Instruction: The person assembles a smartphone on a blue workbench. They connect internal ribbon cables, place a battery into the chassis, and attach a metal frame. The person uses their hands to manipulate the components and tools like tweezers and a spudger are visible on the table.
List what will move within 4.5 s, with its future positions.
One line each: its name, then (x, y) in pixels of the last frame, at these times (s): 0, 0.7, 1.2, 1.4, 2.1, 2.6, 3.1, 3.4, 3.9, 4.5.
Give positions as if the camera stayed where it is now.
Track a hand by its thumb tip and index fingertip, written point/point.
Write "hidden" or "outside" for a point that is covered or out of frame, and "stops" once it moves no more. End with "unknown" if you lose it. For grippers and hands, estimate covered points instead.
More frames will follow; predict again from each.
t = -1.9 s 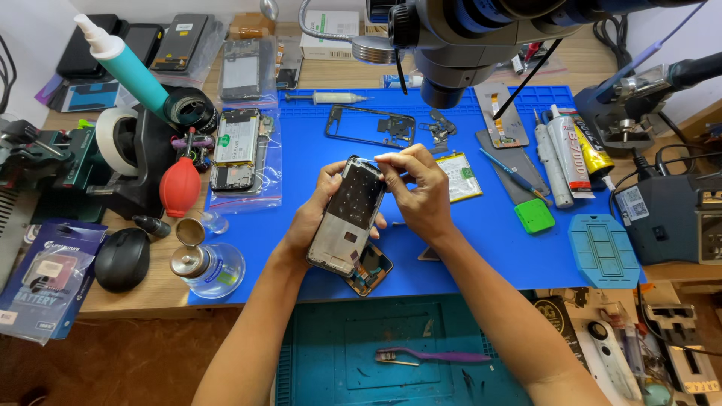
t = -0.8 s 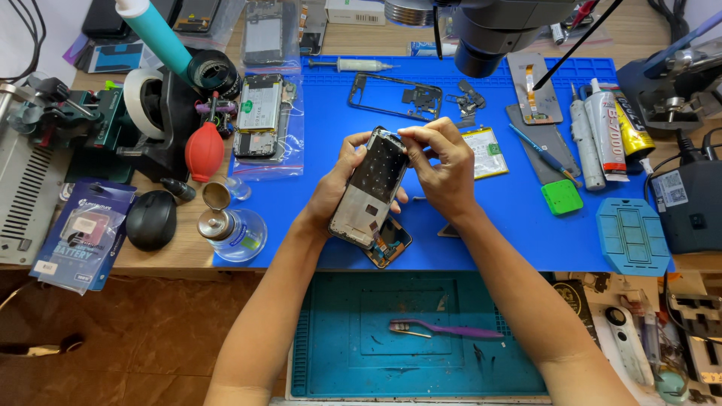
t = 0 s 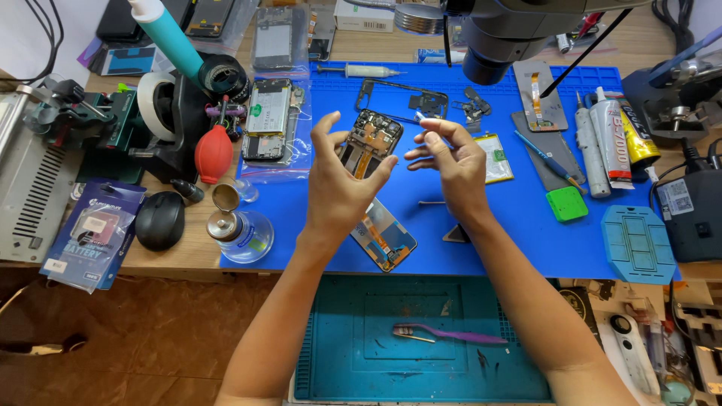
phone chassis with orange ribbon cable: (367, 152) (385, 182) (385, 193) (392, 196) (389, 201) (385, 202) stops
thin white swab stick: (420, 117) (418, 122) (430, 110) (407, 126) hidden hidden hidden hidden hidden hidden
left hand: (395, 167)/(336, 121) (362, 143)/(374, 143) (372, 148)/(374, 154) (381, 153)/(382, 160) (379, 158)/(379, 159) (375, 163)/(374, 166) stops
right hand: (432, 139)/(424, 130) (415, 152)/(423, 127) (440, 136)/(431, 122) (424, 148)/(422, 133) (409, 156)/(403, 151) (401, 161)/(397, 158) stops

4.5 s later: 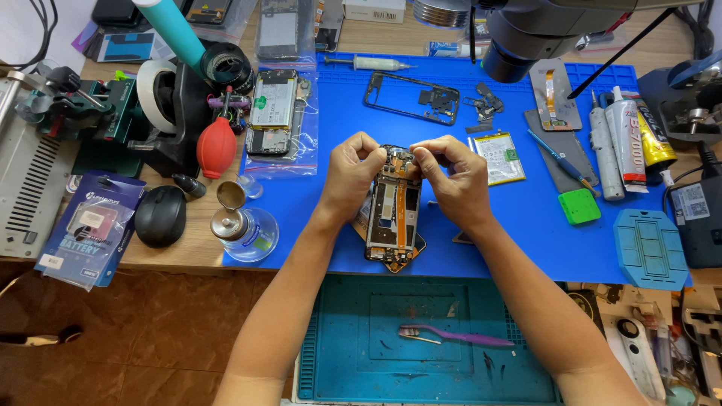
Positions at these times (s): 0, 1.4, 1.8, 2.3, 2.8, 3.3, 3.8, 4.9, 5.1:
phone chassis with orange ribbon cable: (394, 204) (400, 194) (405, 189) (409, 189) (404, 188) (402, 191) stops
left hand: (387, 161)/(385, 166) (391, 148)/(393, 153) (388, 145)/(393, 146) (391, 147)/(392, 145) (388, 145)/(384, 131) (389, 152)/(383, 139) stops
right hand: (418, 156)/(414, 156) (422, 155)/(417, 150) (430, 149)/(424, 144) (427, 149)/(423, 145) (423, 154)/(421, 145) (417, 158)/(414, 152) (415, 159)/(413, 155) (422, 152)/(417, 152) (423, 151)/(417, 150)

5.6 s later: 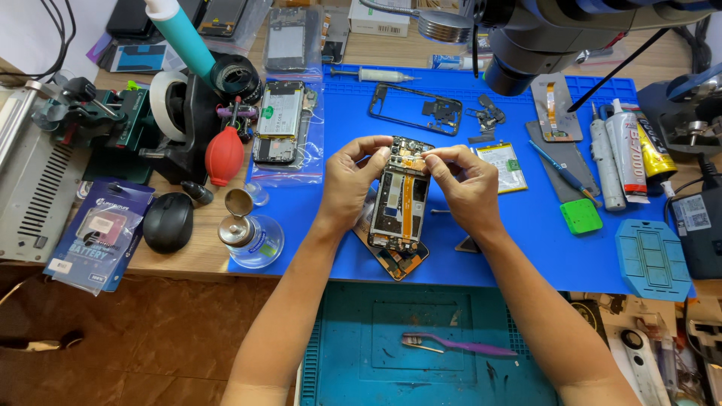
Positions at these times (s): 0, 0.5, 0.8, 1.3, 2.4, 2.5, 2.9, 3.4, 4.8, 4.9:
left hand: (393, 155)/(394, 142) (396, 166)/(397, 149) (395, 168)/(396, 150) (390, 162)/(393, 147) (398, 173)/(387, 145) (398, 174)/(387, 144) (397, 173)/(385, 143) (399, 176)/(389, 144) stops
right hand: (431, 163)/(427, 160) (421, 168)/(420, 163) (420, 169)/(419, 165) (427, 163)/(424, 162) (419, 170)/(420, 166) (417, 171)/(418, 167) (425, 163)/(419, 165) (423, 165)/(419, 166) (420, 165)/(414, 171) (419, 164)/(414, 172)

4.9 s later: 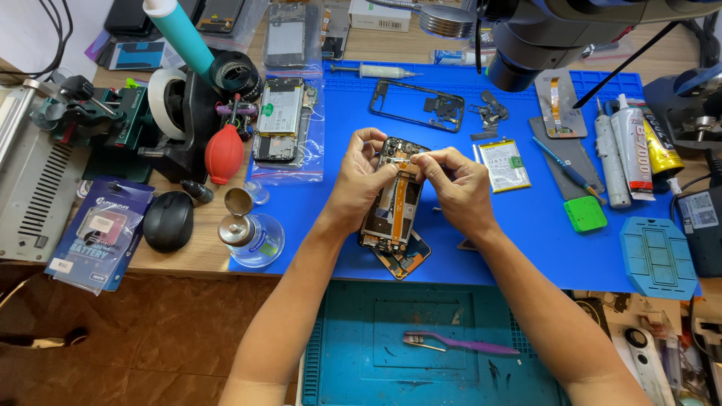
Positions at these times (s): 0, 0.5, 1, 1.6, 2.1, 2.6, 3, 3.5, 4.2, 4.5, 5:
phone chassis with orange ribbon cable: (394, 195) (395, 195) (381, 179) (376, 177) (376, 177) (375, 178) (378, 174) (384, 181) (383, 176) (409, 167) (371, 189)
thin white swab stick: hidden hidden (469, 110) (486, 82) (454, 79) (457, 81) (457, 89) stops
left hand: (401, 177)/(387, 143) (402, 177)/(388, 145) (381, 162)/(361, 129) (372, 160)/(351, 127) (371, 159)/(351, 128) (372, 160)/(351, 128) (375, 157)/(351, 123) (391, 169)/(382, 144) (388, 166)/(369, 134) (404, 183)/(383, 134) (364, 207)/(345, 167)
right hand: (420, 161)/(415, 169) (421, 161)/(416, 169) (481, 135)/(475, 117) (489, 108)/(487, 100) (461, 91)/(455, 95) (463, 99)/(469, 104) (446, 114)/(443, 125) (429, 165)/(421, 145) (390, 209)/(402, 161) (405, 216)/(432, 154) (376, 234)/(401, 183)

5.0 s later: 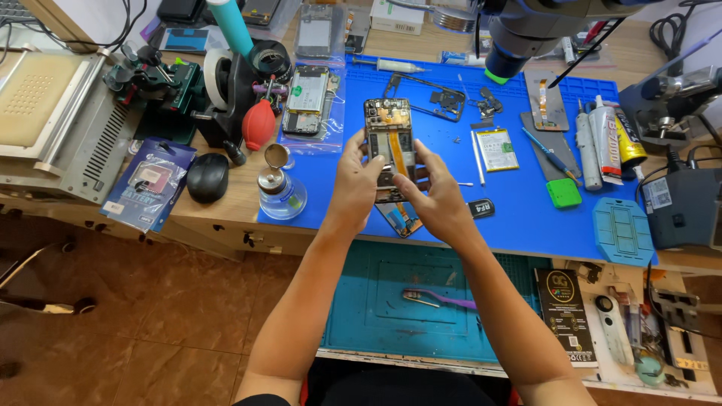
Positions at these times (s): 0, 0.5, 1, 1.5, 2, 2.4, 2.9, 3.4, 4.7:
phone chassis with orange ribbon cable: (391, 149) (369, 141) (364, 143) (380, 163) (387, 173) (366, 145) (381, 145) (385, 140) (401, 139)
phone display panel with flex cable: (397, 212) (397, 202) (399, 195) (412, 203) (412, 203) (397, 187) (399, 191) (400, 199) (463, 161)
left hand: (386, 160)/(371, 131) (360, 159)/(347, 127) (357, 160)/(343, 129) (368, 178)/(361, 144) (397, 175)/(377, 142) (389, 168)/(347, 123) (392, 174)/(388, 137) (402, 160)/(393, 130) (397, 145)/(393, 120)
right hand: (394, 184)/(415, 148) (389, 232)/(422, 192) (390, 226)/(416, 193) (425, 177)/(422, 182) (418, 163)/(413, 164) (393, 221)/(422, 183) (390, 222)/(416, 187) (405, 188)/(405, 186) (462, 182)/(473, 167)

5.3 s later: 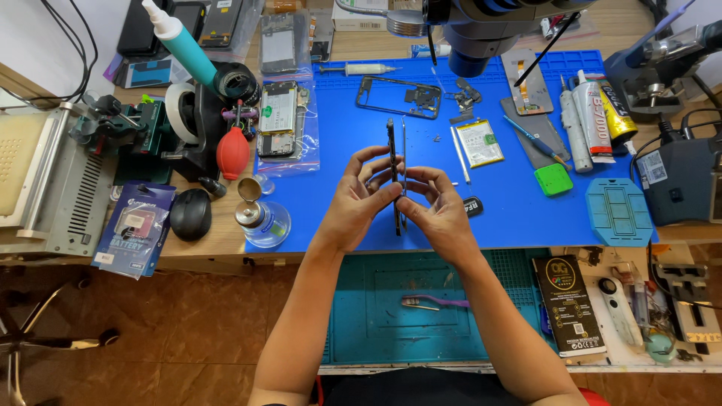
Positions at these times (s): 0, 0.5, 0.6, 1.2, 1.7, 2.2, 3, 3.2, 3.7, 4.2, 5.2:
phone chassis with orange ribbon cable: (394, 177) (396, 178) (392, 176) (398, 168) (380, 179) (385, 180) (389, 181) (390, 182) (392, 190) (388, 186) (369, 172)
left hand: (400, 194)/(386, 154) (406, 195)/(386, 153) (403, 192)/(385, 155) (344, 163)/(377, 156) (354, 180)/(398, 162) (368, 182)/(404, 167) (375, 187)/(401, 163) (375, 188)/(404, 166) (376, 188)/(402, 172) (365, 179)/(389, 173) (351, 154)/(367, 153)
right hand: (399, 208)/(412, 178) (402, 206)/(406, 176) (406, 200)/(402, 175) (425, 186)/(413, 174) (398, 189)/(413, 179) (385, 188)/(394, 173) (389, 190)/(389, 172) (391, 190)/(389, 172) (396, 182)/(389, 172) (390, 181)/(382, 170) (338, 116)/(318, 113)

